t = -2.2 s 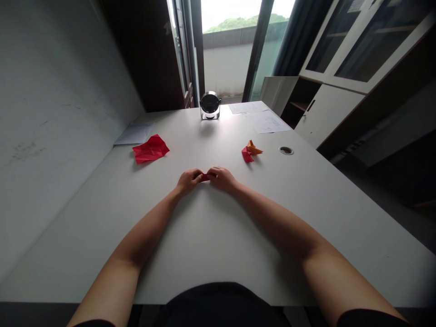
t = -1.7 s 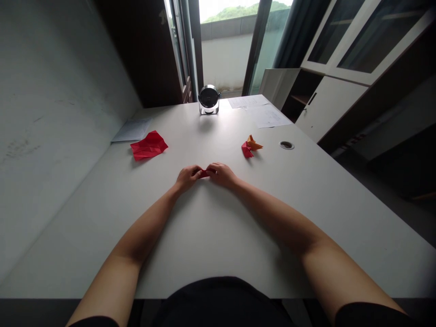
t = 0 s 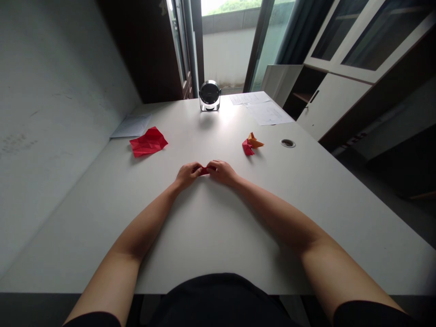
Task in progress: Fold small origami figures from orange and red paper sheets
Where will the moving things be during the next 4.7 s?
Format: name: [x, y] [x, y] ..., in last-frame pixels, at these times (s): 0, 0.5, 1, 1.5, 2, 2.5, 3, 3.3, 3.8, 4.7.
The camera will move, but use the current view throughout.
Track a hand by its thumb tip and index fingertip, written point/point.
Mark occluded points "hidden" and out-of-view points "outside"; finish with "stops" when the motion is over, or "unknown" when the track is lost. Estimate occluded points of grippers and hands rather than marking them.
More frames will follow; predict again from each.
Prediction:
left hand: [202, 170]/[203, 170] [201, 169]/[203, 169] [202, 170]/[203, 170] [201, 170]/[203, 169] [202, 170]/[203, 169] [201, 170]/[203, 170] [201, 170]/[204, 170] [201, 170]/[203, 170] [202, 168]/[202, 171] [193, 161]/[195, 165]

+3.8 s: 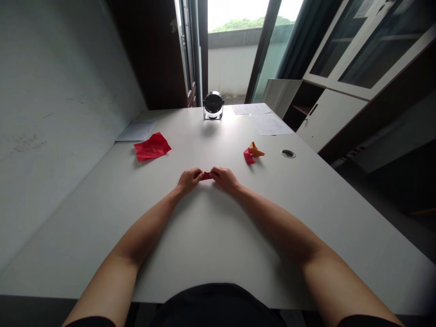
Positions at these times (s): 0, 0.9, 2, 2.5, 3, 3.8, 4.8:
small folded red origami figure: [207, 175] [205, 170] [207, 171] [235, 156] [246, 155] [251, 157] [251, 157]
creased red paper sheet: [152, 147] [152, 147] [152, 147] [152, 147] [152, 147] [153, 147] [208, 168]
left hand: [203, 174]/[203, 177] [195, 167]/[197, 171] [199, 168]/[199, 173] [186, 164]/[188, 168] [187, 165]/[189, 168] [158, 161]/[154, 156] [202, 177]/[204, 174]
right hand: [212, 175]/[212, 177] [215, 170]/[214, 173] [215, 170]/[214, 172] [241, 156]/[241, 157] [251, 157]/[252, 158] [223, 166]/[222, 168] [216, 173]/[215, 167]

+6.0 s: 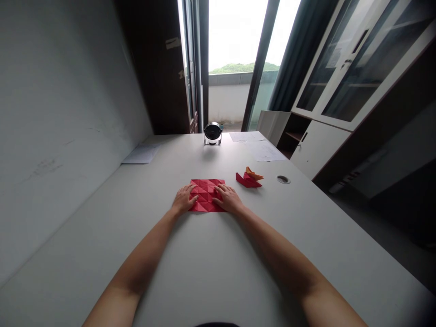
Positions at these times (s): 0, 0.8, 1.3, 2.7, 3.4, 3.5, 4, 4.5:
left hand: [197, 197]/[196, 187] [193, 196]/[196, 195] [192, 187]/[191, 190] [198, 191]/[192, 180] [197, 189]/[193, 182] [196, 189]/[193, 182] [197, 190]/[195, 183] [201, 194]/[203, 190]
right hand: [214, 199]/[214, 188] [217, 195]/[217, 194] [220, 189]/[220, 191] [218, 191]/[218, 188] [216, 192]/[212, 192] stops

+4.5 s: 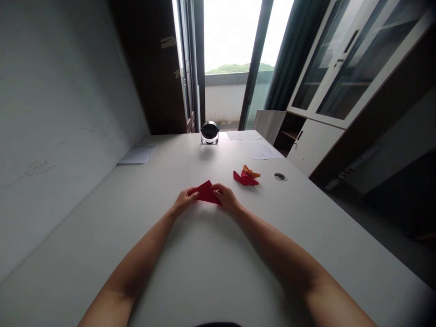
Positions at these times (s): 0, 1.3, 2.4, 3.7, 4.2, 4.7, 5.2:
creased red paper sheet: [206, 193] [205, 190] [201, 199] stops
right hand: [214, 192]/[211, 190] [213, 192]/[211, 192] [211, 196]/[208, 197] stops

